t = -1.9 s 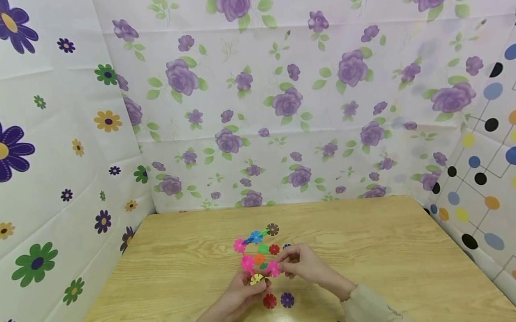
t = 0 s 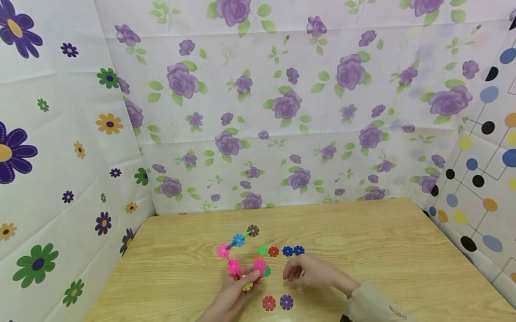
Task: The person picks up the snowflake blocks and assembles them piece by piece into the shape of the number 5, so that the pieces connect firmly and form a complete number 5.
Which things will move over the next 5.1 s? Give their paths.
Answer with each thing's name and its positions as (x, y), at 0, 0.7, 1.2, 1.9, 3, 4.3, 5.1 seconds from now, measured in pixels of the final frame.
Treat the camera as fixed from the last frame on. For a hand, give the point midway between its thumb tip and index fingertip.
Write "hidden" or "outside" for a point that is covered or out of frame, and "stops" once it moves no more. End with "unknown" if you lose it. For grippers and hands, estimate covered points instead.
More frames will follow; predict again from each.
multicolored snowflake block assembly: (234, 267) (238, 271) (240, 271) (241, 271) (242, 269) (241, 265) (244, 263)
purple snowflake block: (286, 302) (285, 298) (283, 266) (280, 267) (277, 266) (276, 263) (276, 243)
left hand: (256, 266) (260, 272) (263, 272) (264, 269) (265, 267) (264, 263) (265, 249)
right hand: (284, 279) (281, 294) (278, 262) (276, 263) (275, 265) (274, 262) (262, 265)

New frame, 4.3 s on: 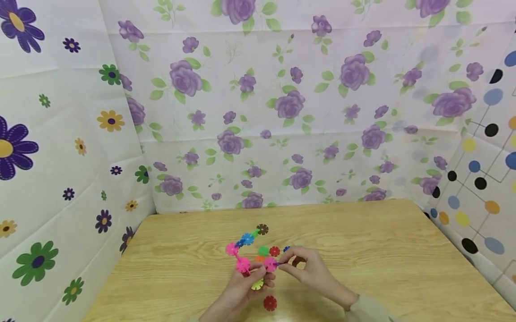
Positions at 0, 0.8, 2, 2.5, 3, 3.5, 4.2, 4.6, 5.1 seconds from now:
multicolored snowflake block assembly: (243, 265) (246, 262) (267, 276) (281, 286) (278, 287) (272, 282) (270, 277) (265, 278) (251, 269)
purple snowflake block: (279, 263) (279, 243) (288, 238) (290, 243) (283, 246) (278, 243) (273, 240) (266, 236) (250, 227)
left hand: (266, 263) (267, 249) (242, 249) (244, 234) (272, 243) (275, 239) (270, 235) (263, 232) (248, 225)
right hand: (276, 263) (264, 265) (279, 263) (289, 268) (285, 269) (278, 264) (276, 263) (276, 255) (278, 275)

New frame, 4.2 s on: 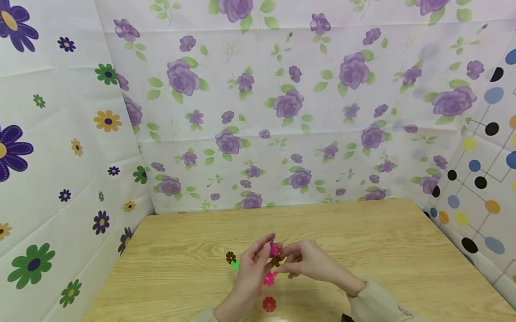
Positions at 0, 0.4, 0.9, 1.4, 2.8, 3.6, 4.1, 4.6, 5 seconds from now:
multicolored snowflake block assembly: (268, 278) (264, 279) (249, 270) (247, 273) (248, 280) (254, 290) (253, 292) (256, 289) (256, 287)
purple snowflake block: (272, 241) (265, 237) (248, 228) (248, 230) (258, 240) (270, 255) (272, 259) stops
red snowflake block: (269, 304) (269, 304) (269, 304) (269, 305) (279, 267) (279, 246) (276, 251) stops
left hand: (269, 235) (262, 233) (247, 226) (246, 226) (256, 235) (268, 252) (271, 256) (274, 255) (273, 252)
right hand: (275, 263) (274, 256) (277, 275) (268, 296) (273, 260) (275, 238) (274, 244) stops

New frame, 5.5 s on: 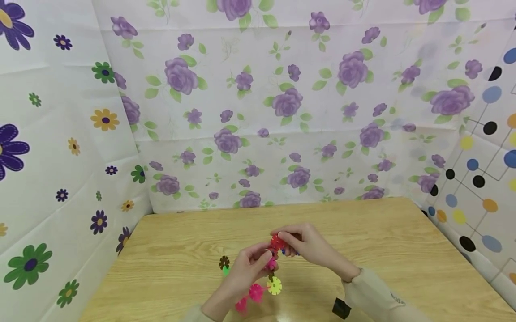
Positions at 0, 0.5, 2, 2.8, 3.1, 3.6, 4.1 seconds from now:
multicolored snowflake block assembly: (256, 292) (256, 286) (259, 292) (261, 297) (261, 298) (262, 298) (258, 302)
purple snowflake block: (273, 253) (265, 246) hidden hidden hidden hidden hidden
red snowflake block: (277, 241) (265, 235) (259, 238) (264, 241) (265, 242) (268, 243) (270, 246)
dark blue snowflake block: hidden (299, 251) (297, 250) (289, 235) (285, 234) (278, 238) (279, 242)
left hand: (271, 245) (262, 238) (255, 235) (259, 239) (261, 240) (262, 241) (263, 246)
right hand: (272, 233) (281, 236) (294, 249) (286, 232) (283, 231) (275, 237) (275, 241)

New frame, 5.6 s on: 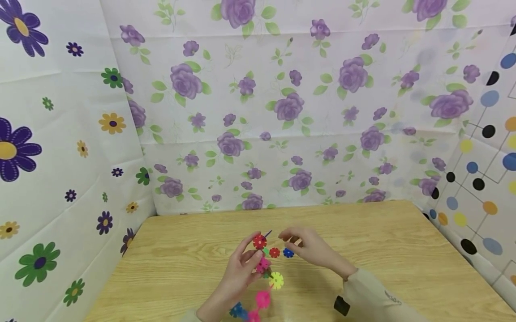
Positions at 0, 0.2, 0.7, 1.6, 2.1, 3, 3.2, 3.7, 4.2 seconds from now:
multicolored snowflake block assembly: (264, 299) (264, 292) (268, 287) (277, 270) (284, 279) (288, 299) (289, 304) (294, 306) (294, 301)
red snowflake block: (260, 241) (254, 237) (251, 235) (257, 238) (260, 241) (269, 249) (271, 251) (271, 252) (263, 255)
dark blue snowflake block: (268, 233) (261, 228) (256, 226) (261, 227) (264, 229) (276, 240) (276, 242) (277, 243) (267, 243)
dark blue snowflake block: (289, 252) (289, 252) (287, 252) (288, 240) (283, 226) (282, 231) (283, 233) (283, 236) (270, 233)
left hand: (258, 237) (254, 234) (251, 232) (258, 234) (263, 234) (272, 246) (273, 249) (276, 248) (264, 241)
right hand: (277, 239) (282, 244) (284, 248) (283, 239) (280, 221) (273, 225) (272, 228) (273, 228) (275, 221)

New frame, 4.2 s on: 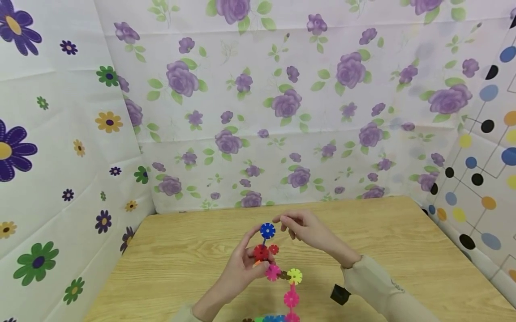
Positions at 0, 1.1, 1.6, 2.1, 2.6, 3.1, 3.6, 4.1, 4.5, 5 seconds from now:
multicolored snowflake block assembly: (292, 298) (282, 290) (284, 297) (285, 302) (286, 300) (287, 300) (287, 301) (288, 302) (287, 306) (288, 307)
red snowflake block: (261, 252) (248, 250) (251, 253) (254, 256) (253, 255) (254, 255) (256, 255) (256, 255) (258, 257) (259, 258)
dark blue snowflake block: (264, 241) (251, 238) (254, 241) (257, 245) (255, 244) (257, 244) (259, 244) (259, 244) (261, 246) (263, 247)
dark blue snowflake block: (268, 231) (253, 227) (257, 231) (260, 235) (258, 234) (259, 234) (262, 234) (262, 234) (264, 236) (266, 236)
red snowflake block: (274, 250) (274, 250) (273, 249) (275, 250) (279, 240) (280, 235) (276, 232) stops
left hand: (262, 239) (250, 236) (253, 240) (256, 244) (255, 242) (257, 242) (257, 242) (257, 242) (259, 244) (261, 246)
right hand: (273, 219) (273, 244) (269, 247) (272, 245) (275, 236) (276, 230) stops

